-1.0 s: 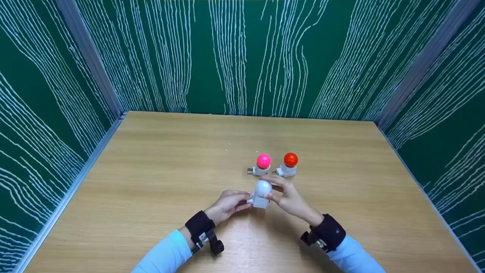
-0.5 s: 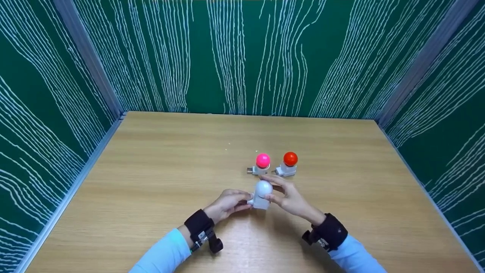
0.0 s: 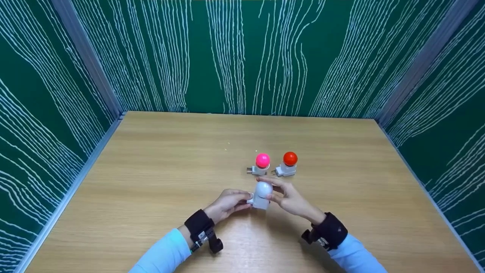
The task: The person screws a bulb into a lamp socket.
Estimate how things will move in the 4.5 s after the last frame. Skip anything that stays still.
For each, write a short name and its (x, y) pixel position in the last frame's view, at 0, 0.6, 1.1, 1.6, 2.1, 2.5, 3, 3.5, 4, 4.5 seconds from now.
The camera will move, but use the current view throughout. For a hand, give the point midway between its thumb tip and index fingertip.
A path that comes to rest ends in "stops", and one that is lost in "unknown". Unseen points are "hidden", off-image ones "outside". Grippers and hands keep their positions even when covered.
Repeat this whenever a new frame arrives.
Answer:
white light bulb: (264, 189) (264, 188) (264, 188) (264, 191) (263, 189) (263, 190) (262, 190) (264, 196) stops
left hand: (262, 195) (261, 193) (263, 194) (263, 195) (262, 194) (261, 193) (260, 193) (263, 205) (261, 210) (265, 206)
right hand: (271, 186) (272, 186) (272, 186) (271, 188) (271, 187) (271, 188) (270, 187) (271, 193) (272, 199) (275, 204)

